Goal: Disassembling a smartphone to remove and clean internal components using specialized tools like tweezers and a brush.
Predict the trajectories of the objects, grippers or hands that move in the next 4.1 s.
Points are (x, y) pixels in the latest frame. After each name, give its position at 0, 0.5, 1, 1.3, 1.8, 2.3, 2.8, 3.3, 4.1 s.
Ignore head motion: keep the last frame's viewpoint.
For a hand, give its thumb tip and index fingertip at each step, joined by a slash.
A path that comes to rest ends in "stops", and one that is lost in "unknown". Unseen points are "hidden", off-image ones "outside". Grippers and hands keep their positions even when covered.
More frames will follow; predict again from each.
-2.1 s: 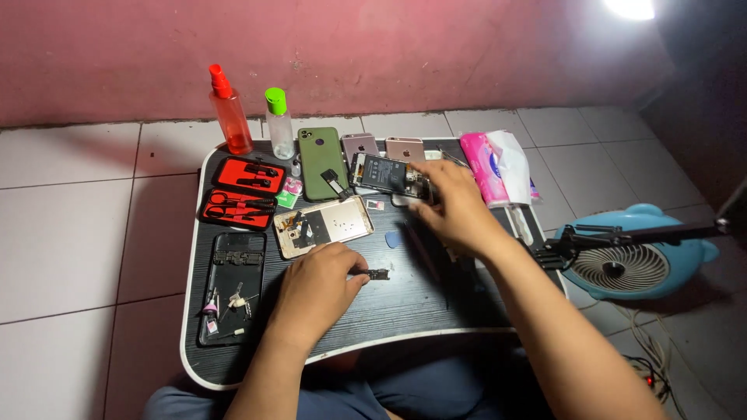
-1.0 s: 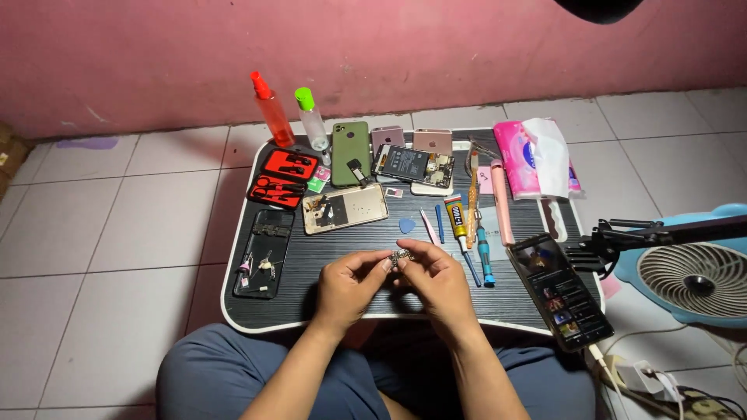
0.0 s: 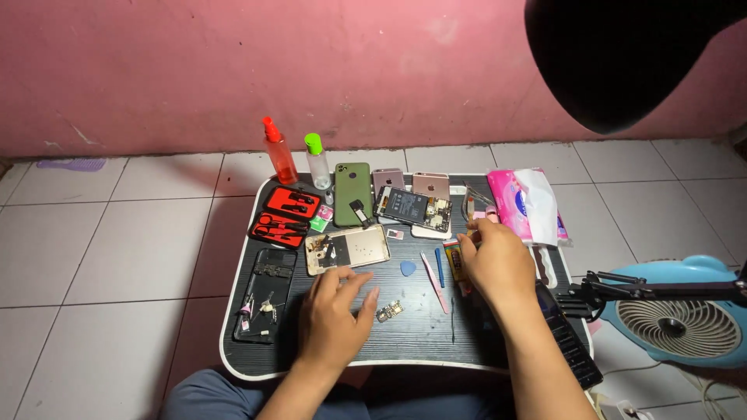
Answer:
tiny gray adapter: (329, 197) (328, 190) (366, 261) (399, 321) (377, 315) (376, 315) hidden hidden hidden
left hand: (374, 291)/(369, 274) (332, 196)/(325, 188) (387, 270)/(386, 264) (394, 319)/(396, 315) (377, 326)/(372, 308) (381, 322)/(375, 307) (379, 324)/(370, 310) (379, 330)/(370, 317) (383, 326)/(369, 301)
right hand: (464, 238)/(471, 233) (406, 295)/(408, 291) (403, 307)/(404, 276) (400, 329)/(401, 316) (388, 323)/(388, 315) (396, 320)/(394, 312) (386, 257)/(381, 243) (316, 191)/(328, 186) (341, 185)/(355, 193)

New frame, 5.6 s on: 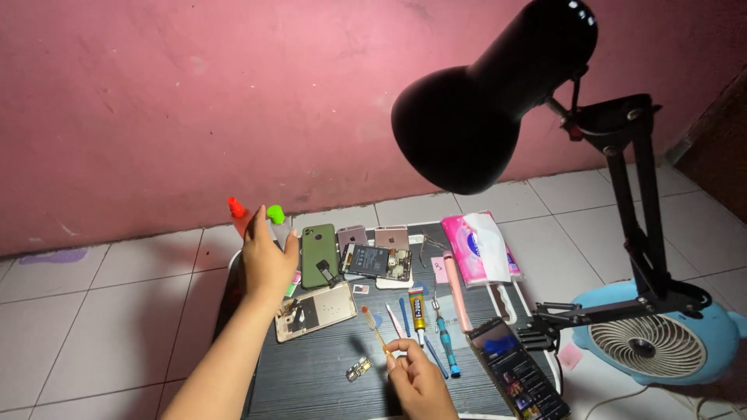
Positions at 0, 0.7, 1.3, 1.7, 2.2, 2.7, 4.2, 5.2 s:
orange toothbrush: (384, 346) (389, 346) (383, 358) (395, 329) (426, 329) (445, 347) (369, 372) (380, 378)
clear bottle with green cap: (279, 231) (304, 269) (317, 364) (319, 358) (326, 367) (327, 366) (340, 361) (337, 349)
left hand: (290, 233)/(261, 207) (310, 269)/(304, 242) (340, 368)/(320, 344) (338, 357)/(315, 342) (343, 366)/(322, 356) (342, 368)/(325, 354) (336, 370)/(345, 348) (343, 359)/(350, 333)
right hand: (390, 361)/(384, 356) (394, 361)/(388, 355) (387, 377)/(382, 364) (396, 341)/(392, 328) (429, 329)/(420, 316) (429, 362)/(437, 357) (378, 387)/(367, 370) (388, 391)/(375, 372)

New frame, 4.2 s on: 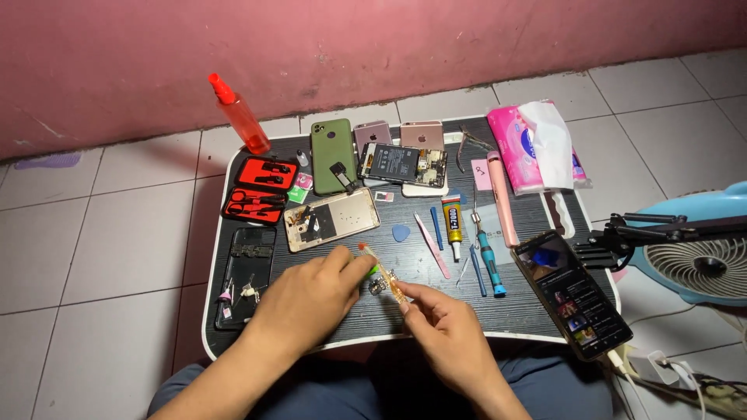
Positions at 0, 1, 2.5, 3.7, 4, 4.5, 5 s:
orange toothbrush: (394, 289) (406, 296) (424, 279) (436, 281) (434, 305) (425, 312) (406, 317)
clear bottle with green cap: (360, 275) (356, 262) (288, 115) (284, 127) stops
left hand: (356, 286)/(366, 263) (363, 274)/(372, 246) (295, 107)/(284, 84) (369, 261)/(356, 255) (390, 295)/(376, 284) (384, 289)/(370, 264) (375, 292)/(371, 276)
right hand: (405, 305)/(392, 286) (416, 311)/(401, 289) (431, 296)/(423, 270) (445, 293)/(434, 275) (444, 324)/(436, 297) (435, 339)/(424, 305) (417, 345)/(402, 310)

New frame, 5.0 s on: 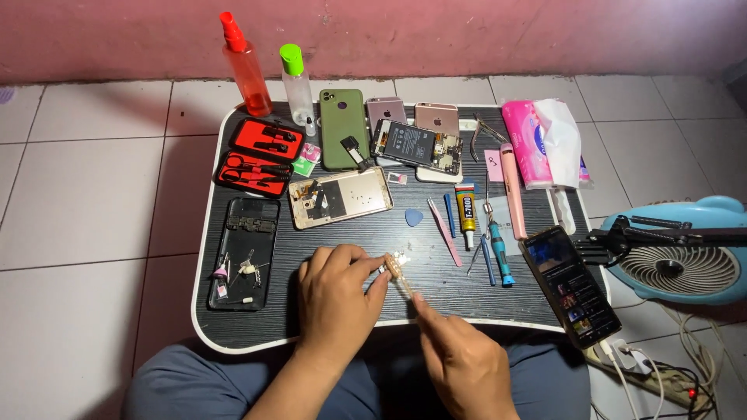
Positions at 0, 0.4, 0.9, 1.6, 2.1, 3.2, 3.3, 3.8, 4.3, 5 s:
orange toothbrush: (417, 303) (417, 305) (429, 292) (418, 302) (429, 290) (417, 297) (433, 284) (428, 292) (441, 283) (431, 296)
left hand: (386, 277)/(384, 260) (387, 277)/(383, 260) (389, 275)/(382, 262) (388, 277)/(381, 264) (389, 276)/(382, 262) (389, 277)/(382, 264) (388, 276)/(381, 264) (390, 276)/(381, 264) (409, 281)/(381, 279) (389, 273)/(385, 255)
right hand: (425, 330)/(415, 296) (427, 332)/(418, 299) (432, 317)/(429, 286) (422, 328)/(419, 297) (434, 317)/(429, 283) (424, 328)/(418, 291) (436, 312)/(434, 281) (434, 319)/(431, 285) (447, 312)/(445, 279) (445, 335)/(435, 293)

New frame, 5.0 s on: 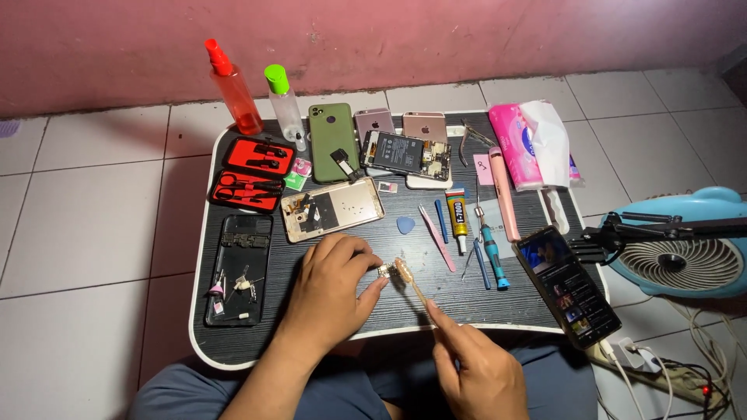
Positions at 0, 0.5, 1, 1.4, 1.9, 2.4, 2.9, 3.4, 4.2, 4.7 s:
orange toothbrush: (427, 303) (423, 304) (410, 309) (418, 302) (421, 304) (425, 295) (411, 307) (425, 296) (426, 301) (410, 300)
left hand: (384, 282)/(379, 264) (384, 282)/(378, 278) (383, 285)/(376, 279) (385, 281)/(377, 278) (385, 281)/(376, 279) (384, 281)/(376, 279) (384, 284)/(377, 279) (384, 281)/(377, 278) (382, 293)/(381, 239) (383, 288)/(370, 223)
right hand: (444, 343)/(431, 300) (434, 337)/(426, 301) (426, 347)/(411, 305) (430, 339)/(421, 301) (436, 342)/(426, 301) (437, 328)/(430, 291) (429, 342)/(414, 302) (434, 324)/(428, 293) (441, 336)/(431, 299) (426, 337)/(414, 296)

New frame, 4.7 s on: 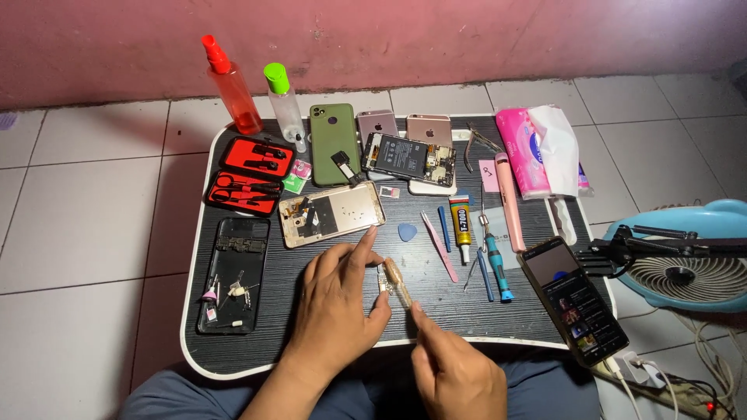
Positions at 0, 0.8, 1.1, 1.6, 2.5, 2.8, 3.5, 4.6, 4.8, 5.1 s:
orange toothbrush: (411, 308) (410, 321) (411, 310) (421, 323) (414, 325) (432, 308) (413, 317) (423, 325) (414, 313) (416, 303)
left hand: (383, 295)/(371, 230) (385, 295)/(377, 232) (385, 294)/(379, 235) (383, 301)/(391, 249) (384, 300)/(382, 246) (400, 311)/(376, 246) (379, 306)/(357, 224) (383, 303)/(365, 234) (378, 298)/(358, 230) (381, 296)/(352, 230)
right hand: (427, 347)/(415, 305) (427, 359)/(413, 317) (422, 352)/(414, 308) (437, 357)/(424, 319) (434, 357)/(416, 320) (447, 346)/(438, 306) (430, 354)/(417, 315) (446, 359)/(431, 320) (437, 347)/(419, 312) (435, 336)/(419, 301)

